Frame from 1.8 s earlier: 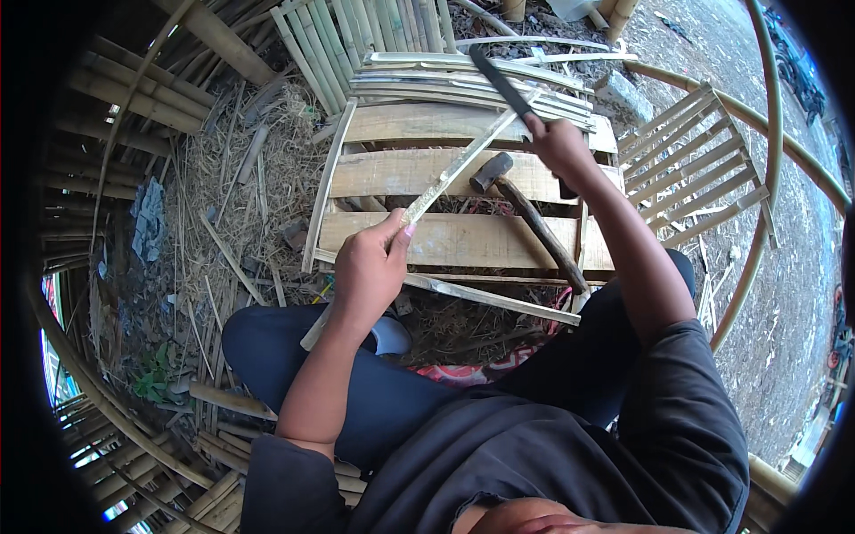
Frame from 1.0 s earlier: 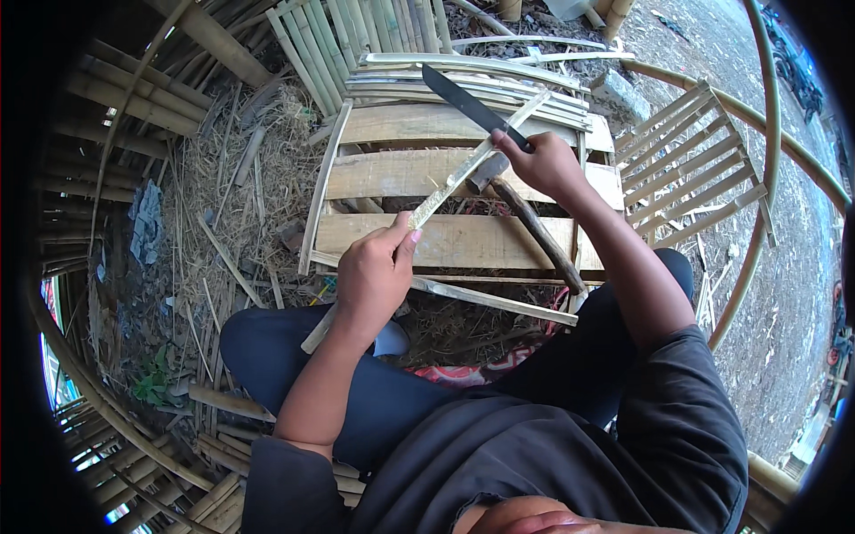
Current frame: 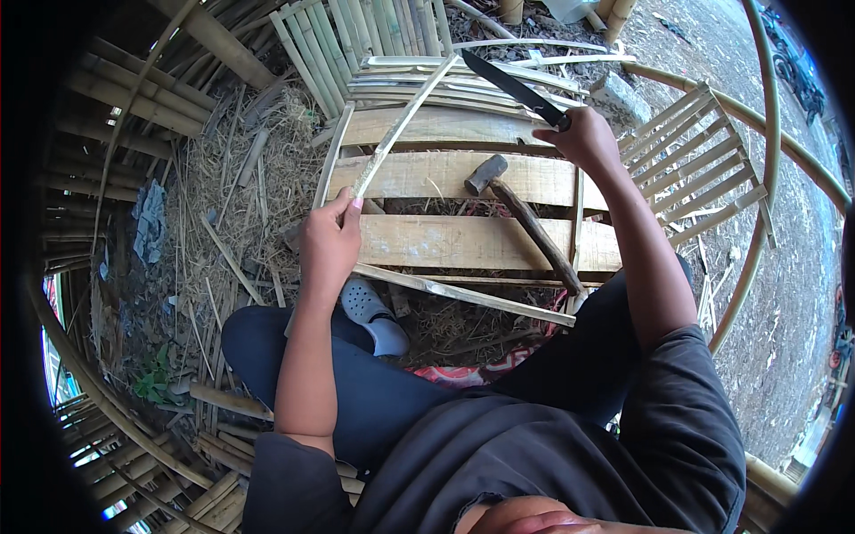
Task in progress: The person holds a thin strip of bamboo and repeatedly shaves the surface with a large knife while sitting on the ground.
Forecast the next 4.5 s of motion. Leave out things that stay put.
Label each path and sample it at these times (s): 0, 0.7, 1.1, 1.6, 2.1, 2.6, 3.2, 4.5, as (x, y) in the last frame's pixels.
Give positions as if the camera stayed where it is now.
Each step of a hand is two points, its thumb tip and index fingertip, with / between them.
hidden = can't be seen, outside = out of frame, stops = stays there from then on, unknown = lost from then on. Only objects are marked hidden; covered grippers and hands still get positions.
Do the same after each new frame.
thin bamboo strip: (365, 182) (367, 188) (409, 201) (402, 197) (400, 194) (406, 202) (408, 209) (404, 197)
large knife: (532, 100) (525, 108) (503, 99) (465, 126) (529, 62) (533, 75) (504, 97) (467, 132)
left hand: (356, 200)/(346, 190) (363, 203)/(356, 192) (399, 220)/(390, 210) (392, 221)/(383, 212) (391, 219)/(377, 206) (394, 224)/(384, 210) (398, 230)/(414, 232) (397, 224)/(389, 212)
right hand: (533, 128)/(566, 142) (527, 111)/(544, 117) (514, 120)/(531, 125) (495, 133)/(516, 135) (542, 92)/(559, 102) (557, 91)/(570, 102) (528, 114)/(541, 115) (498, 140)/(523, 140)

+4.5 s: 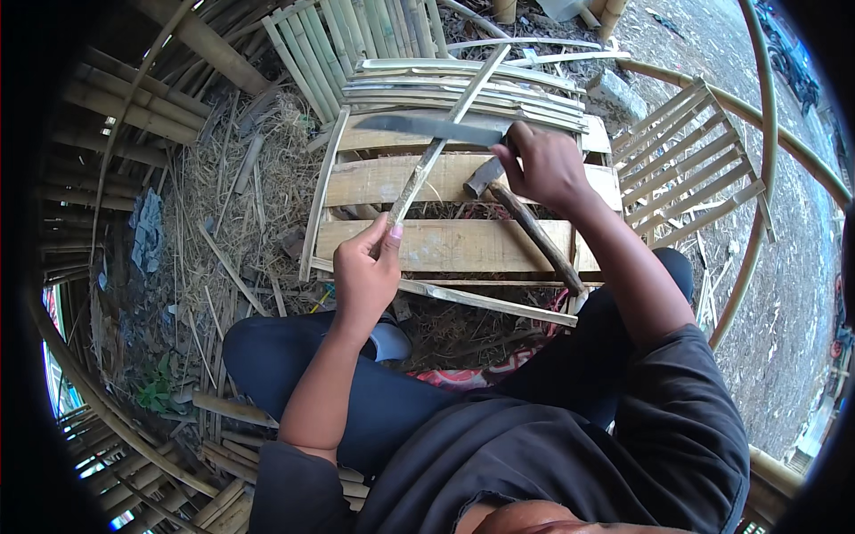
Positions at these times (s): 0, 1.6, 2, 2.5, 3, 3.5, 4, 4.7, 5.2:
thin bamboo strip: (405, 200) (410, 183) (417, 198) (352, 176) (375, 160) (386, 195) (359, 160) (416, 206) (418, 204)
large knife: (468, 133) (496, 97) (451, 143) (513, 78) (460, 156) (515, 107) (452, 133) (548, 59) (505, 89)
left hand: (399, 228)/(390, 216) (414, 209)/(417, 213) (411, 223)/(409, 220) (364, 195)/(378, 180) (353, 146)/(367, 155) (367, 219)/(370, 182) (357, 178)/(348, 150) (421, 213)/(418, 200) (420, 214)/(412, 191)
right hand: (500, 141)/(524, 140) (519, 108)/(537, 108) (487, 145)/(508, 137) (529, 98)/(538, 131) (480, 212)/(489, 215) (538, 147)/(546, 154) (493, 152)/(502, 146) (560, 82)/(555, 98) (528, 101)/(534, 118)

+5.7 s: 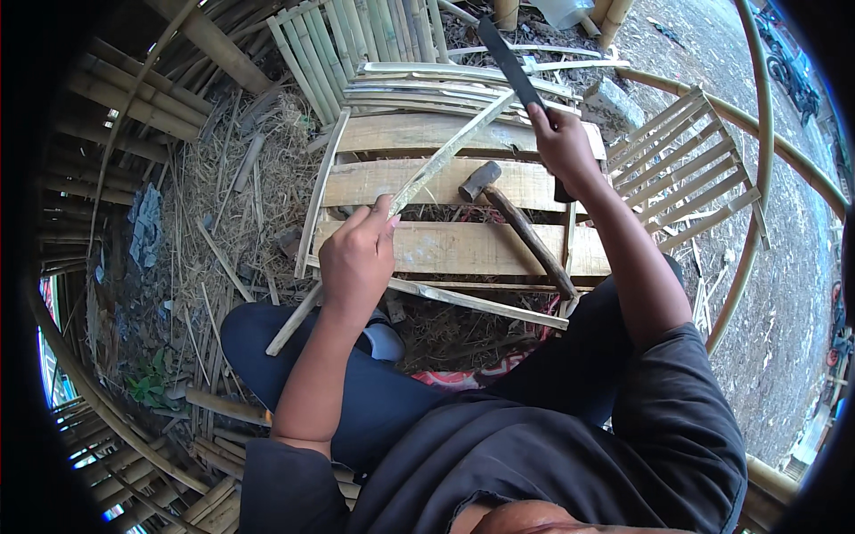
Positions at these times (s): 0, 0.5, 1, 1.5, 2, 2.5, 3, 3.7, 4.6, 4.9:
thin bamboo strip: (394, 208) (392, 210) (393, 204) (393, 205) (408, 201) (406, 205) (395, 200) (376, 183) (337, 222) (344, 222)
large knife: (524, 89) (495, 109) (474, 132) (454, 143) (492, 123) (451, 153) (474, 123) (502, 114) (479, 125) (472, 141)
left hand: (390, 223)/(386, 198) (392, 222)/(390, 199) (400, 210)/(396, 190) (409, 207)/(407, 186) (423, 203)/(419, 181) (422, 203)/(415, 189) (403, 204)/(395, 192) (381, 194)/(373, 174) (351, 216)/(340, 225) (360, 216)/(349, 218)
right hand: (530, 108)/(533, 125) (516, 116)/(521, 142) (492, 142)/(502, 159) (479, 153)/(482, 173) (493, 143)/(496, 167) (474, 158)/(482, 181) (488, 135)/(497, 158) (513, 129)/(518, 148) (493, 139)/(505, 156) (486, 154)/(492, 158)

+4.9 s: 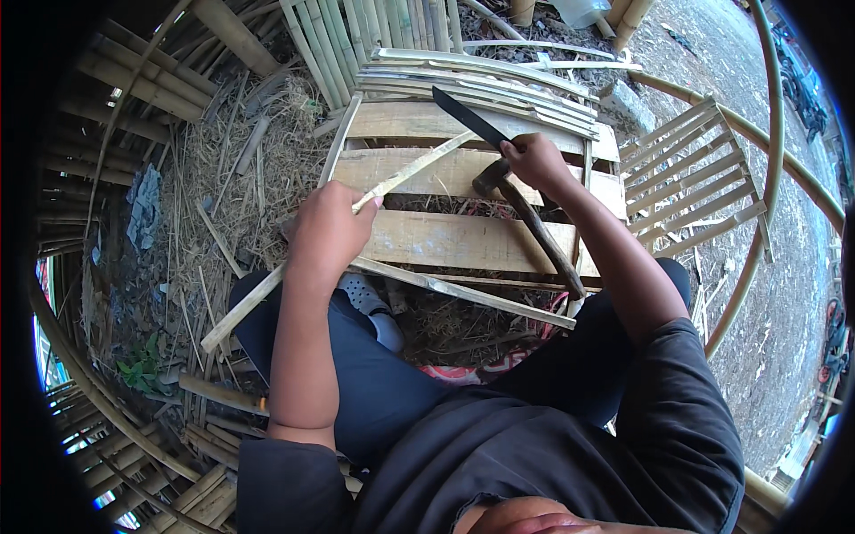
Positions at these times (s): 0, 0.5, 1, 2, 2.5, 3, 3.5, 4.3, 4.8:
thin bamboo strip: (355, 208) (371, 201) (400, 190) (404, 175) (411, 165) (426, 171) (423, 172) (420, 185) (416, 188)
large knife: (489, 133) (499, 119) (525, 101) (563, 69) (571, 70) (548, 79) (513, 107) (521, 98) (498, 112)
left hand: (373, 203)/(360, 204) (394, 197)/(383, 199) (417, 191)/(396, 179) (411, 183)/(388, 167) (428, 164)/(403, 147) (437, 171)/(414, 162) (440, 172)/(418, 164) (434, 182)/(411, 174) (443, 181)/(420, 168)
right hand: (503, 147)/(508, 152) (511, 137)/(510, 135) (539, 111)/(548, 127) (555, 98)/(562, 131) (571, 85)/(571, 112) (548, 96)/(548, 121) (530, 114)/(535, 145) (519, 116)/(524, 147) (515, 127)/(519, 154)

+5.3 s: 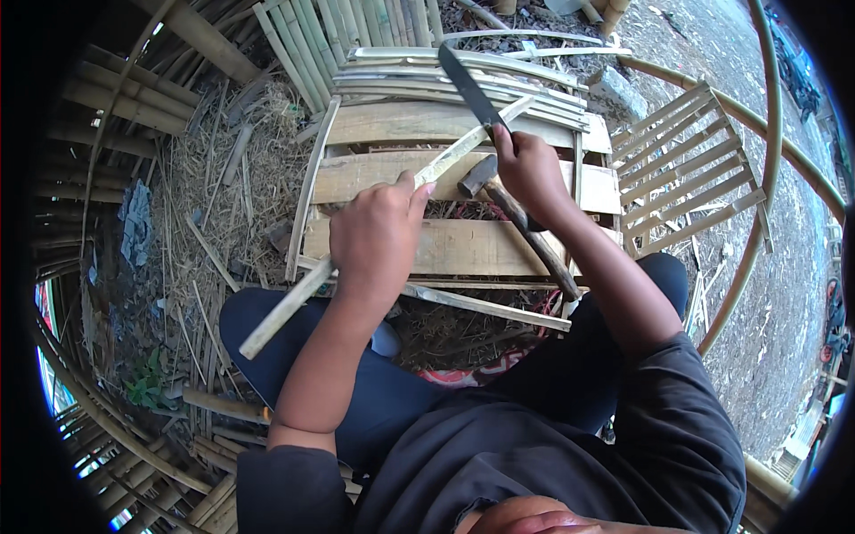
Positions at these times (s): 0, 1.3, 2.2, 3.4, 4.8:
thin bamboo strip: (398, 200) (396, 193) (390, 193) (387, 193) (393, 174)
large knife: (485, 112) (508, 108) (484, 124) (483, 125) (482, 101)
left hand: (426, 193)/(405, 188) (420, 189)/(398, 178) (417, 189)/(395, 180) (415, 190)/(396, 178) (411, 180)/(395, 166)
right hand: (502, 124)/(508, 150) (490, 136)/(495, 162) (483, 145)/(500, 177) (492, 144)/(506, 166) (485, 134)/(499, 165)

